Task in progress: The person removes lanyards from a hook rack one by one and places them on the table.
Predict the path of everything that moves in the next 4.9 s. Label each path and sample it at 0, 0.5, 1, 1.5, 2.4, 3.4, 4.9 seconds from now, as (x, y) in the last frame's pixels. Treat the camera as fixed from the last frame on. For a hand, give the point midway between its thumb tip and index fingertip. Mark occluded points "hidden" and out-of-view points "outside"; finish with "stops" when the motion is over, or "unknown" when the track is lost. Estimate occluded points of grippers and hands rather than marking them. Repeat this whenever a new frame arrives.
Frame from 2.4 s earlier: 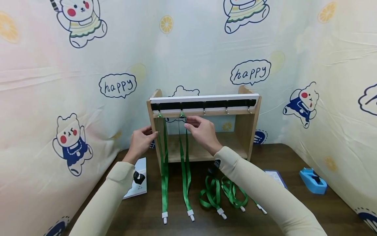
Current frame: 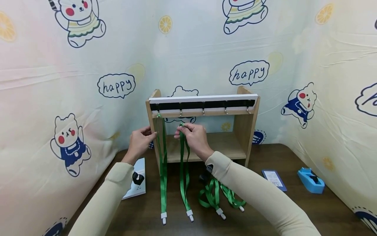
green lanyard with white clip: (184, 171) (184, 179) (186, 186) (185, 193) (183, 201) stops
right hand: (172, 128) (175, 144) (177, 158) (175, 171) (177, 185) (179, 179) (178, 176)

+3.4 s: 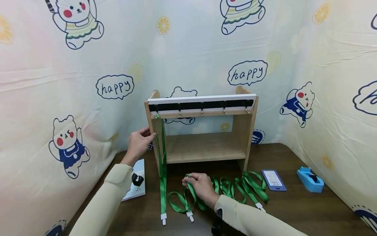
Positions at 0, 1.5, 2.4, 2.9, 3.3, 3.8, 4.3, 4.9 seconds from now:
right hand: (178, 179) (177, 176) (179, 149) (174, 131) (165, 127) (156, 120) (150, 119) (144, 119)

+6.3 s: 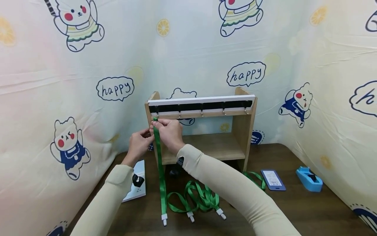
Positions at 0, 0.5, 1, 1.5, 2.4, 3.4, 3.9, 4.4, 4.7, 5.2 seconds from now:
green lanyard with white clip: (161, 171) (160, 178) (162, 188) (161, 201) (163, 196) (161, 200) stops
right hand: (147, 121) (144, 135) (147, 160) (147, 185) (152, 170) (149, 179) (149, 182) (151, 178) (150, 178) (157, 177)

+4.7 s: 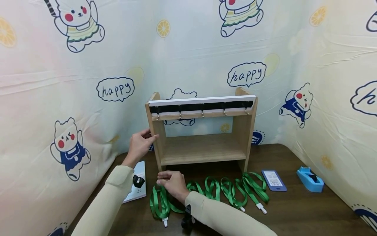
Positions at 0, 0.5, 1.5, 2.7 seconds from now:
right hand: (151, 178) (157, 178) (193, 157) (241, 132)

